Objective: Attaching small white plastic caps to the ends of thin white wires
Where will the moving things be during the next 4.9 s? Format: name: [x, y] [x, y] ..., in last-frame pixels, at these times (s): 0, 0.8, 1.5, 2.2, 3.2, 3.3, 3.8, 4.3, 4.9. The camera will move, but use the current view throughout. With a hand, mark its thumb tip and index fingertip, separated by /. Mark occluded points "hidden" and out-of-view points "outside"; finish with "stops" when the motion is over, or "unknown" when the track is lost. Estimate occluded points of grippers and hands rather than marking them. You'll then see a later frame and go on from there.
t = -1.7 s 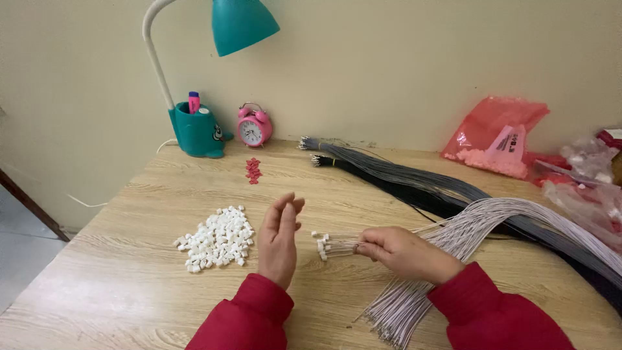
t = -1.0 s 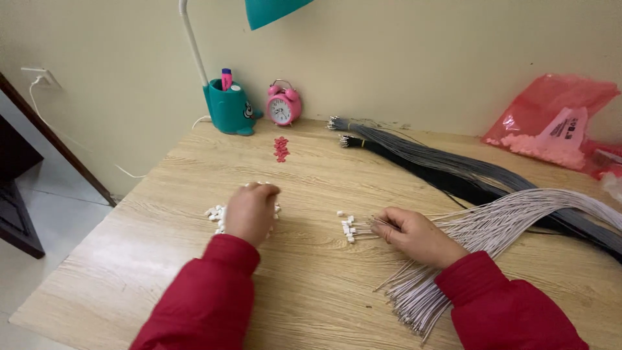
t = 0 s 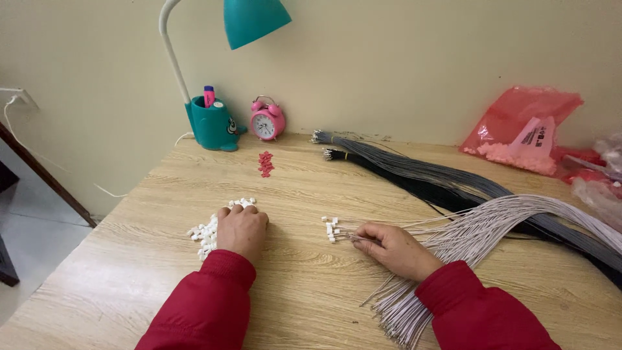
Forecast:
bunch of thin white wires: [358, 236] [359, 236] [368, 228] stops
left hand: [261, 223]/[261, 227] [299, 219]/[298, 217] [351, 231]/[351, 228] [353, 232]/[354, 232] [343, 228]/[349, 224] [343, 228]/[350, 224] [344, 227]/[350, 224] [347, 228]/[351, 224] [352, 230]/[354, 224]
right hand: [358, 243]/[352, 242] [360, 242]/[352, 241] [363, 230]/[362, 236] [359, 231]/[358, 236] [362, 236]/[361, 232] [365, 236]/[362, 232] [362, 235]/[360, 231] stops

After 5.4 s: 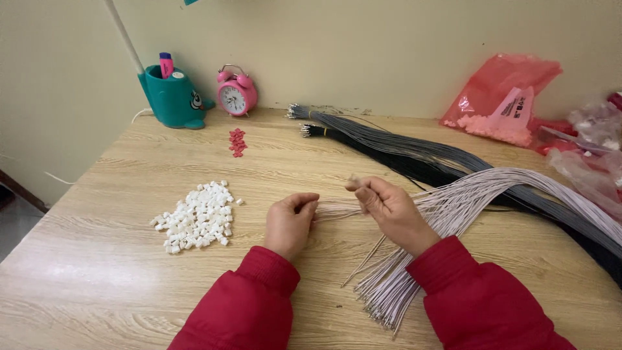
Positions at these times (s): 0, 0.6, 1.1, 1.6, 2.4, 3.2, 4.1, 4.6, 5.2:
bunch of thin white wires: [358, 191] [348, 203] [344, 205] [346, 207] [354, 206] [353, 205] stops
left hand: [318, 204]/[319, 198] [244, 203]/[244, 203] [326, 213]/[326, 200] [335, 212]/[334, 207] [328, 215]/[327, 197] [331, 216]/[328, 196] [331, 214]/[328, 196] [330, 213]/[330, 198] [333, 212]/[333, 199]
right hand: [358, 186]/[347, 192] [343, 208]/[341, 209] [342, 210]/[341, 212] [340, 209]/[340, 214] [345, 215]/[344, 213] [345, 212]/[347, 219] [345, 213]/[349, 218] [342, 214]/[345, 215] [342, 213]/[342, 216]

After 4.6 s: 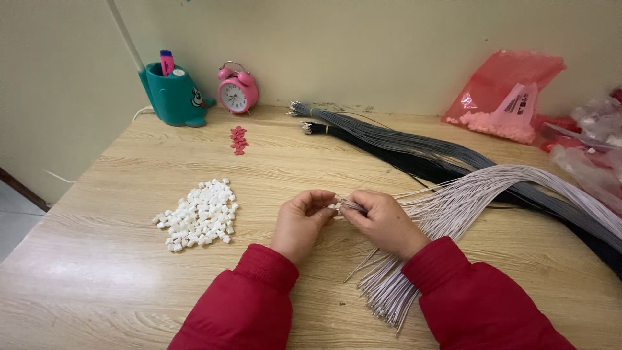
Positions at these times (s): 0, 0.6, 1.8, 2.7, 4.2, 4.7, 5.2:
left hand: [333, 211]/[333, 196] [336, 210]/[336, 196] [248, 203]/[247, 202] [253, 199]/[257, 194] [335, 198]/[330, 184] stops

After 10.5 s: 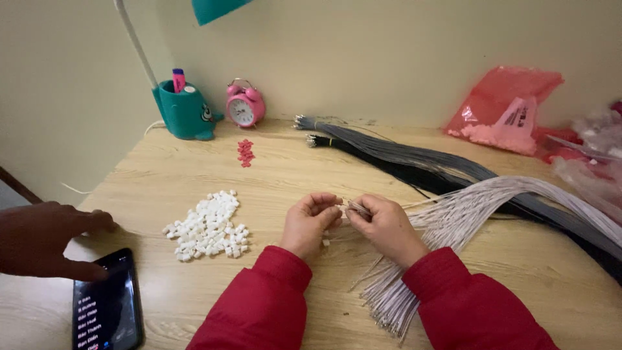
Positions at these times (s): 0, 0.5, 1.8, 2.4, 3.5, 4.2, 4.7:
small white plastic cap: hidden hidden hidden hidden hidden [293, 192] [322, 204]
left hand: [337, 210]/[333, 198] [337, 206]/[332, 193] [340, 209]/[336, 197] [267, 219]/[262, 214] [254, 226]/[248, 221] [295, 195]/[293, 189] [325, 207]/[323, 200]
right hand: [350, 215]/[352, 212] [349, 212]/[350, 211] [349, 214]/[349, 211] [352, 198]/[348, 202] [348, 202]/[343, 202] stops

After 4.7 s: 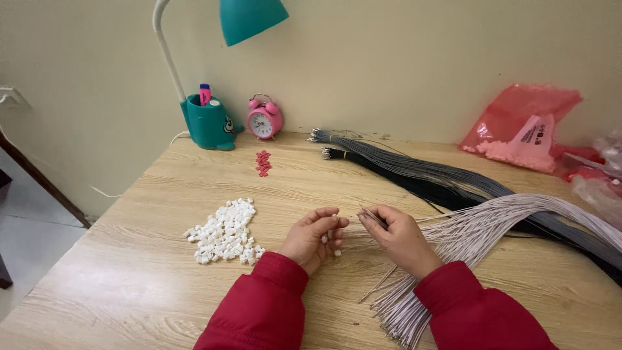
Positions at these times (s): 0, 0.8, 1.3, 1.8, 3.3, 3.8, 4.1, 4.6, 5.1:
small white plastic cap: [335, 216] [354, 218] [349, 220] [347, 221] [349, 223] [347, 223] hidden hidden hidden
left hand: [338, 219]/[336, 212] [349, 228]/[353, 217] [348, 227]/[349, 217] [348, 226]/[346, 215] [355, 231]/[352, 218] [350, 228]/[347, 216] [339, 222]/[334, 207] [360, 225]/[358, 220] [358, 226]/[356, 224]
right hand: [363, 217]/[358, 216] [360, 223]/[357, 223] [364, 218]/[363, 223] [360, 223]/[361, 226] [359, 228]/[363, 229] [358, 222]/[364, 233] [365, 213]/[360, 217] [356, 229]/[356, 233] [355, 229]/[355, 232]

